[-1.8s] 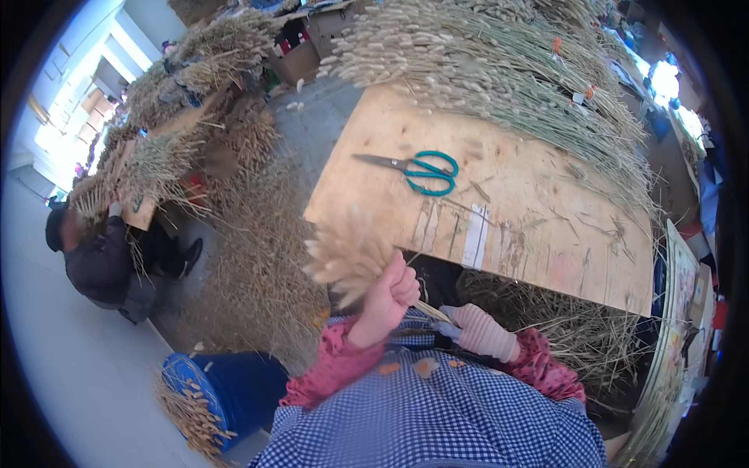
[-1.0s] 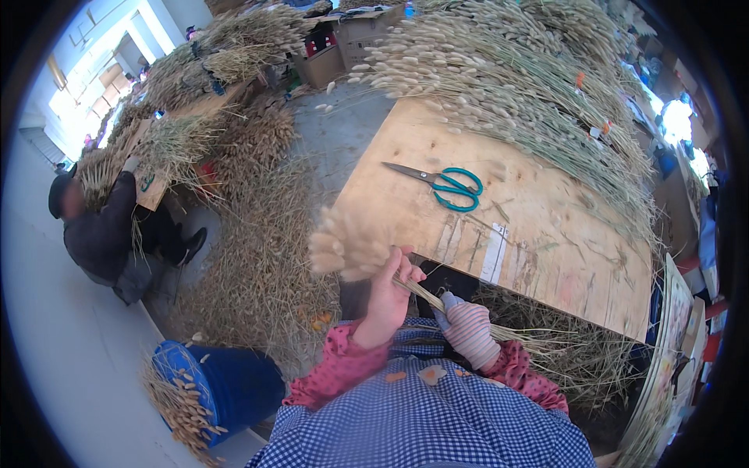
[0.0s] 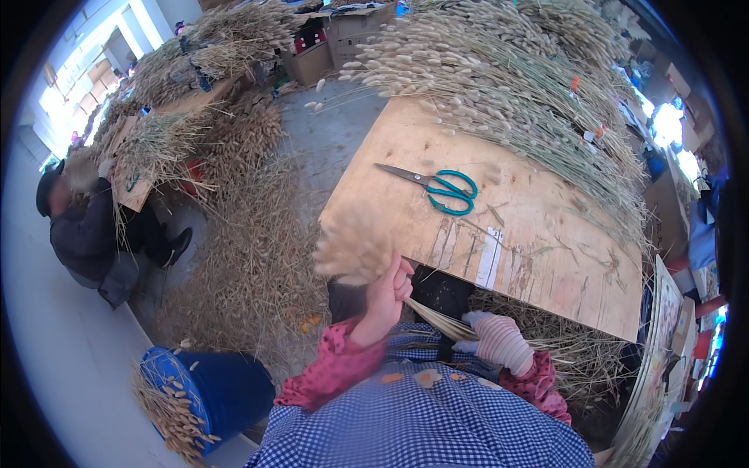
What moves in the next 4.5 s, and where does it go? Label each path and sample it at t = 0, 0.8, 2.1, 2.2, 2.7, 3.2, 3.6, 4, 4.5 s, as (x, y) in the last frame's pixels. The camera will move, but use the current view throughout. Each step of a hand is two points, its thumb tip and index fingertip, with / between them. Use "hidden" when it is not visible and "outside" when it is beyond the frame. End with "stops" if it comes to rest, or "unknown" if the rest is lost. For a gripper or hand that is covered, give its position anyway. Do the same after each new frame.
bunch of dried bunny-tail grass: (370, 264) (386, 261) (359, 245) (358, 244) (324, 218) (329, 245) (351, 232) (360, 227) (355, 244)
left hand: (395, 251)/(407, 271) (402, 264)/(375, 244) (389, 248)/(398, 246) (382, 252)/(394, 250) (356, 249)/(367, 243) (373, 255)/(379, 249) (379, 231)/(384, 249) (378, 240)/(392, 236) (343, 254)/(352, 227)
right hand: (458, 343)/(471, 322) (409, 277)/(402, 264) (385, 264)/(395, 208) (385, 249)/(398, 198) (340, 234)/(337, 219) (347, 243)/(341, 229) (393, 284)/(396, 269) (409, 276)/(407, 267) (405, 295)/(405, 299)

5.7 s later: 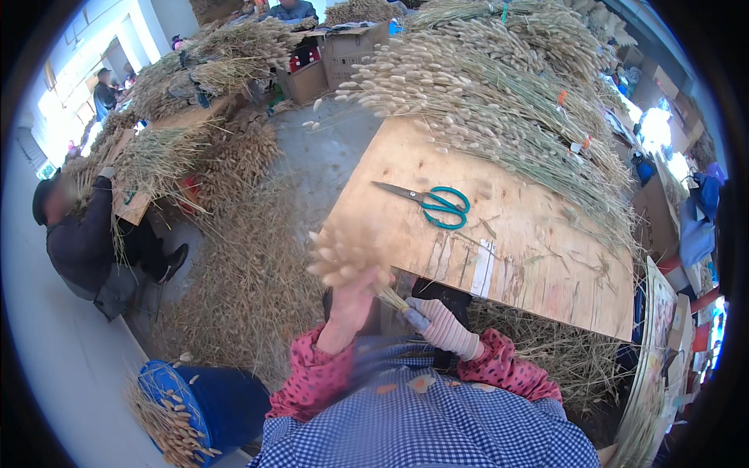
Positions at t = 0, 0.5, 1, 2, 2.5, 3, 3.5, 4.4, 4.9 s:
bunch of dried bunny-tail grass: (365, 271) (357, 262) (355, 259) (372, 254) (360, 244) (366, 261) (365, 266) (370, 280) (372, 281)
left hand: (369, 270)/(374, 254) (366, 269)/(370, 254) (370, 259)/(375, 249) (389, 251)/(398, 248) (375, 238)/(384, 229) (414, 285)/(429, 272) (392, 258)/(394, 291) (412, 295)/(416, 283) (412, 293)/(417, 279)
right hand: (406, 311)/(403, 319) (391, 286)/(395, 264) (384, 269)/(384, 253) (323, 225)/(330, 213) (407, 317)/(405, 288) (419, 308)/(416, 309) (455, 343)/(461, 331) (411, 299)/(406, 276) (407, 292)/(408, 280)

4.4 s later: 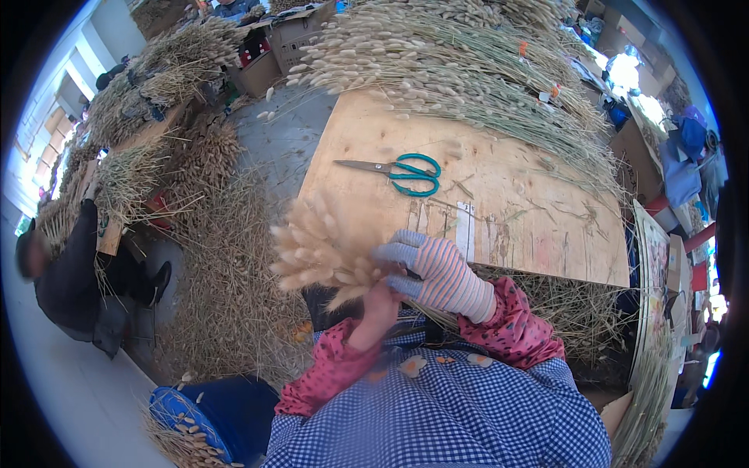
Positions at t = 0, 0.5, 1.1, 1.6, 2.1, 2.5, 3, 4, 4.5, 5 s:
bunch of dried bunny-tail grass: (346, 264) (349, 265) (374, 264) (345, 243) (356, 263) (391, 276) (402, 287) (356, 253) (382, 240) (401, 230)
left hand: (394, 273)/(396, 259) (394, 270)/(397, 255) (378, 262)/(391, 253) (374, 233)/(384, 269) (386, 246)/(404, 277) (337, 228)/(348, 259) (339, 241)/(342, 242) (361, 233)/(373, 264) (395, 222)/(404, 250) (435, 222)/(441, 210)
right hand: (390, 278)/(381, 256) (385, 272)/(384, 259) (401, 278)/(397, 259) (416, 268)/(415, 251) (431, 311)/(435, 308) (474, 311)/(478, 307) (522, 336)/(531, 335) (575, 263)/(574, 242) (542, 176)/(540, 168) (462, 221)/(459, 212)

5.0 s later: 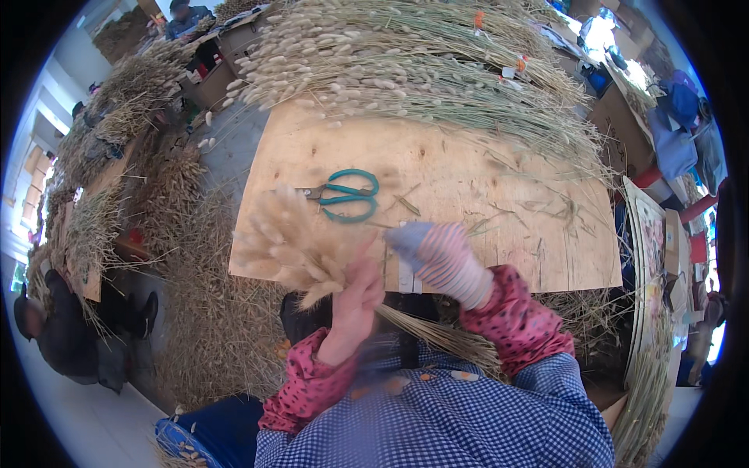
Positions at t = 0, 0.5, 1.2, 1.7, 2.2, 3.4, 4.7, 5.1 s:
bunch of dried bunny-tail grass: (328, 271) (288, 303) (266, 308) (299, 289) (310, 285) (233, 357) (300, 293) (309, 292)
left hand: (364, 258)/(376, 239) (299, 281)/(311, 302) (265, 287)/(276, 307) (326, 267)/(338, 259) (325, 259)/(331, 287) (184, 332)/(194, 348) (312, 266)/(346, 273) (320, 266)/(351, 278)
right hand: (404, 247)/(399, 236) (456, 236)/(460, 231) (488, 191)/(486, 176) (428, 206)/(426, 199) (389, 277)/(392, 265) (564, 170)/(570, 174) (446, 211)/(443, 201) (504, 237)/(503, 225)

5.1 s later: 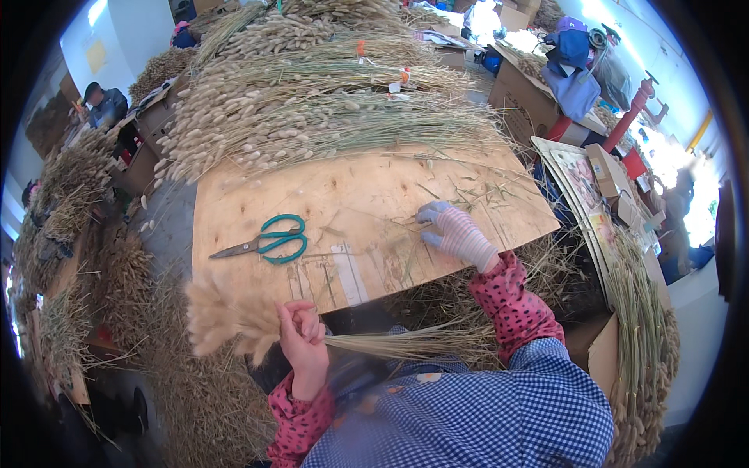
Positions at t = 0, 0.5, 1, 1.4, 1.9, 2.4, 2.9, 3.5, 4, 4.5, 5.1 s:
bunch of dried bunny-tail grass: (272, 330) (269, 325) (268, 325) (259, 340) (256, 340) (259, 340) (257, 336) (271, 336) (265, 330) (263, 338) (232, 386)
left hand: (274, 305)/(304, 307) (289, 298)/(300, 289) (294, 300)/(292, 297) (280, 308)/(280, 303) (275, 315)/(282, 299) (285, 318)/(292, 301) (280, 317)/(291, 312) (288, 313)/(306, 307) (282, 306)/(300, 298) (287, 314)/(292, 329) (224, 361)/(250, 384)
right hand: (428, 230)/(423, 220) (341, 267)/(335, 260) (309, 295)/(307, 288) (393, 228)/(395, 222) (322, 309)/(316, 298) (322, 310)/(323, 314) (319, 315)/(322, 310) (373, 175)/(374, 163) (404, 188)/(404, 183) (359, 310)/(356, 303) (469, 218)/(470, 219)

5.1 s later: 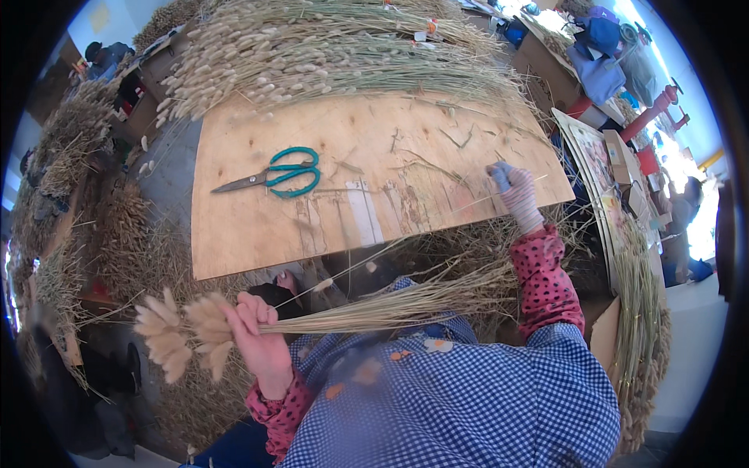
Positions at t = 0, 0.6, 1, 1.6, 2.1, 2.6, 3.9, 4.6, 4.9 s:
bunch of dried bunny-tail grass: (228, 332) (229, 344) (237, 326) (241, 312) (223, 310) (224, 294) (223, 304) (227, 314) (228, 316)
left hand: (221, 303)/(248, 330) (229, 319)/(254, 345) (260, 300)/(272, 296) (265, 280)/(280, 283) (216, 285)/(243, 311) (221, 270)/(244, 290) (252, 281)/(250, 278) (254, 287)/(257, 296) (252, 292)/(259, 305)
right hand: (490, 171)/(490, 173) (382, 281)/(371, 258) (328, 275)/(324, 268) (331, 284)/(329, 274) (445, 234)/(442, 231) (393, 102)/(396, 92) (390, 236)/(388, 229) (350, 272)/(339, 255) (301, 309)/(298, 294)

